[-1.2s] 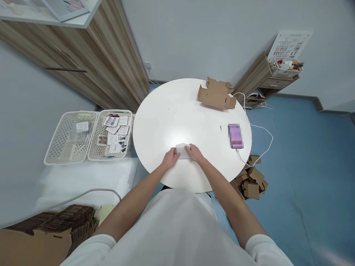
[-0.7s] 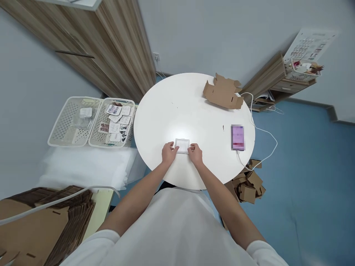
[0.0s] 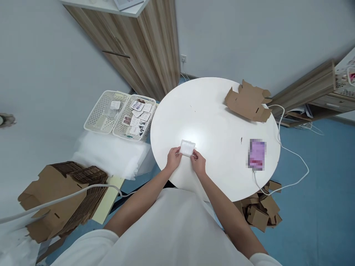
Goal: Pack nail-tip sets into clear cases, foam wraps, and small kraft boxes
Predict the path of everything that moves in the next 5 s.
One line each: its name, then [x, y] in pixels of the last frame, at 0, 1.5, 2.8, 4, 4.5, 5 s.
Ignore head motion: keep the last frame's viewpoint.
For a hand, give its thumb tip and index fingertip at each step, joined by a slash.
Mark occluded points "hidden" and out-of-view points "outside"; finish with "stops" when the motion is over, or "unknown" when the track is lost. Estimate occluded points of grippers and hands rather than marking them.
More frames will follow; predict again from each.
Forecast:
foam-wrapped nail-tip case: [187, 149] [163, 128] stops
small kraft mailer box: [53, 201] [53, 201] [42, 211] [28, 215] [13, 229] [5, 235]
left hand: [181, 154]/[181, 148] [153, 148]/[154, 141] [75, 215]/[71, 209] [58, 227]/[67, 219] [55, 240]/[65, 227] [55, 240]/[38, 245]
right hand: [192, 156]/[193, 149] [168, 149]/[171, 143] [82, 189]/[73, 182] [78, 201]/[79, 191] [18, 202]/[41, 196] [21, 211]/[13, 209]

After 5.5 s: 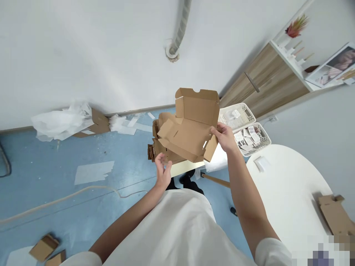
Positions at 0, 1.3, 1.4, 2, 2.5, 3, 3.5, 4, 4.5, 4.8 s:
small kraft mailer box: [191, 127] [330, 265] outside [320, 249] [313, 239] [315, 235] [313, 237] [305, 231] [303, 229] [304, 229]
left hand: [170, 161]/[164, 154] [265, 221]/[258, 207] [264, 227]/[258, 209] [258, 218]/[267, 199] [258, 211]/[259, 216] [265, 218]/[286, 216] [263, 218]/[282, 216] unknown
right hand: [213, 130]/[211, 124] outside/[313, 261] outside/[309, 263] [312, 258]/[307, 252] [308, 252]/[304, 247] [304, 237]/[298, 230] [272, 238]/[292, 232] [268, 234]/[285, 228] [266, 231]/[282, 226] [266, 230]/[283, 226]

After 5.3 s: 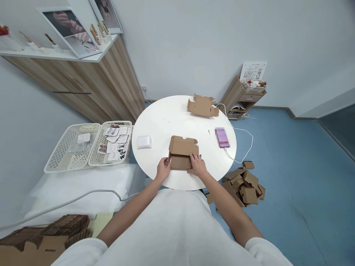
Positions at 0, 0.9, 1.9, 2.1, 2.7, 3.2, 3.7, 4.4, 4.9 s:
small kraft mailer box: [183, 154] [181, 156] [185, 157] [185, 158] [185, 157] [186, 157] [186, 155] [189, 147] [190, 143]
left hand: [170, 163]/[169, 159] [167, 166]/[170, 163] [176, 175]/[174, 153] [177, 175]/[174, 154] [181, 177]/[177, 155] [181, 177]/[177, 155] [182, 174]/[175, 156] [181, 165]/[179, 157] [183, 164]/[176, 155]
right hand: [188, 172]/[189, 155] [187, 179]/[189, 156] [201, 169]/[201, 161] [203, 167]/[200, 162] [194, 167]/[196, 160] [199, 167]/[199, 165] [197, 165]/[199, 165] [201, 160]/[201, 158] [201, 159]/[201, 156]

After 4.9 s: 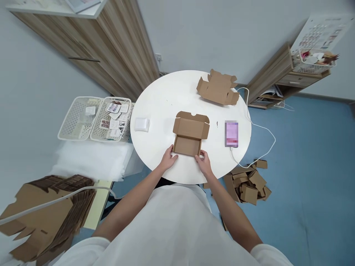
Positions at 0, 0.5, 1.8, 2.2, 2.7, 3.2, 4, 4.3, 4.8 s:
foam-wrapped nail-tip case: [142, 124] [142, 124] [148, 123] [181, 141] [187, 146] stops
left hand: [177, 156]/[172, 145] [150, 143]/[148, 139] [146, 129]/[145, 123] [176, 145]/[176, 137] [182, 152]/[183, 149] [184, 152]/[182, 141] [172, 133]/[175, 127] [173, 133]/[178, 126] [170, 144]/[174, 134]
right hand: [197, 156]/[200, 151] [192, 158]/[197, 152] [153, 130]/[157, 127] [187, 146]/[189, 145] [193, 151]/[192, 149] [192, 152]/[190, 148] [205, 135]/[203, 128] [205, 135]/[202, 126] [203, 150]/[202, 136]

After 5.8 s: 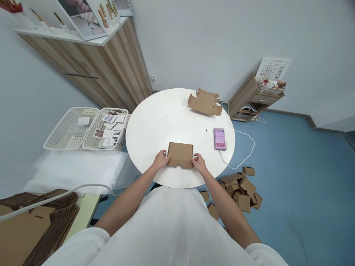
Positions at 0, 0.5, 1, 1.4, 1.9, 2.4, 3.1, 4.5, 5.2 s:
small kraft mailer box: [180, 155] [180, 155] [180, 157] [176, 160] [175, 156] [174, 155] [173, 156] [177, 162] [186, 163]
left hand: [171, 156]/[166, 151] [169, 158]/[168, 153] [166, 168]/[170, 156] [163, 160]/[168, 152] [165, 154]/[165, 149] [164, 154]/[166, 148] [162, 148]/[164, 149] [165, 166]/[165, 158] [176, 166]/[175, 157]
right hand: [192, 159]/[193, 155] [191, 160]/[192, 159] [190, 166]/[191, 159] [187, 164]/[190, 157] [188, 154]/[186, 157] [187, 151]/[188, 158] [187, 154]/[186, 154] [184, 170]/[188, 166] [196, 174]/[199, 168]

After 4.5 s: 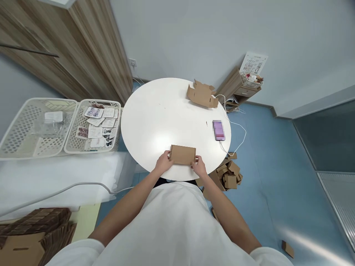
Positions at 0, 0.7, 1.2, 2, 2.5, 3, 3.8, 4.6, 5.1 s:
small kraft mailer box: [183, 155] [192, 155] [251, 175] [259, 183] hidden hidden hidden hidden hidden
left hand: [173, 161]/[170, 153] [185, 160]/[182, 151] [246, 173]/[246, 165] [237, 178]/[234, 171] [181, 170]/[175, 161] [145, 185]/[141, 181] [91, 151]/[85, 146] unknown
right hand: [192, 162]/[194, 157] [203, 164]/[205, 158] [258, 187]/[259, 186] [251, 194]/[256, 194] [212, 169]/[211, 162] [160, 179]/[157, 176] [111, 146]/[109, 144] [105, 134]/[100, 130] [101, 134]/[100, 130]

